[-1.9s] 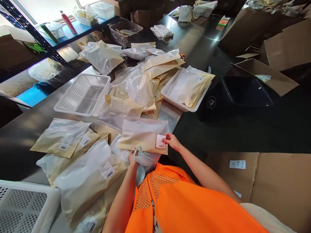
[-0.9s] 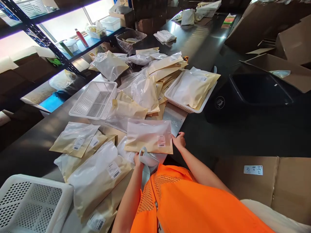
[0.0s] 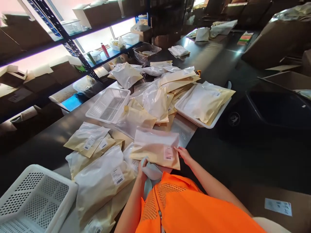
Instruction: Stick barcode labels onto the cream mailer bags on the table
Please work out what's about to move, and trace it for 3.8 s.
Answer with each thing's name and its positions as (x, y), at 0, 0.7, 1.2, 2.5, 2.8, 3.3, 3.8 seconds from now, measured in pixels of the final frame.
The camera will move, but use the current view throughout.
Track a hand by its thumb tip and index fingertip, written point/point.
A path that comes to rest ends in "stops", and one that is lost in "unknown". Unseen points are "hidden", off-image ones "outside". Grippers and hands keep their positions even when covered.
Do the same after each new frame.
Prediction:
strip of barcode labels on blue backing: hidden (120, 220) (124, 212) (123, 210) (126, 199) (143, 194) (137, 199)
cream mailer bag: (155, 148) (102, 169) stops
cream mailer bag: (136, 119) (130, 123) (140, 125) (155, 142) stops
white barcode label: (168, 153) (119, 157) stops
white barcode label: hidden hidden hidden (125, 176) (129, 169) (165, 158) (172, 147)
white barcode label: hidden hidden hidden (125, 202) (137, 194) (151, 185) (144, 184)
right hand: (174, 147)/(177, 148) (139, 119)/(140, 115) (145, 128)/(146, 128) (118, 189)/(108, 170) (123, 170)/(122, 169) (164, 153)/(165, 154) (171, 147)/(175, 148)

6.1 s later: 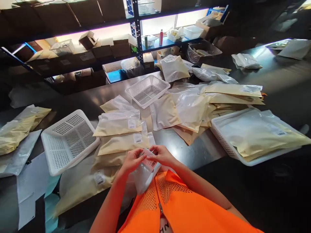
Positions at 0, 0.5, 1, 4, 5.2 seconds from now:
strip of barcode labels on blue backing: (145, 172) (140, 175) (133, 178) (128, 192) (167, 171)
cream mailer bag: (164, 113) (164, 113) (163, 113) (142, 109) (135, 117)
white barcode label: (150, 162) (165, 129) hidden (150, 117) (150, 120)
left hand: (146, 156)/(145, 155) (135, 158)/(134, 166) (126, 172)/(124, 181) (134, 166)/(131, 172) (170, 142)/(173, 147)
right hand: (146, 158)/(148, 155) (168, 128)/(168, 127) (171, 127)/(177, 115) (156, 111)/(157, 110) (173, 150)/(170, 145)

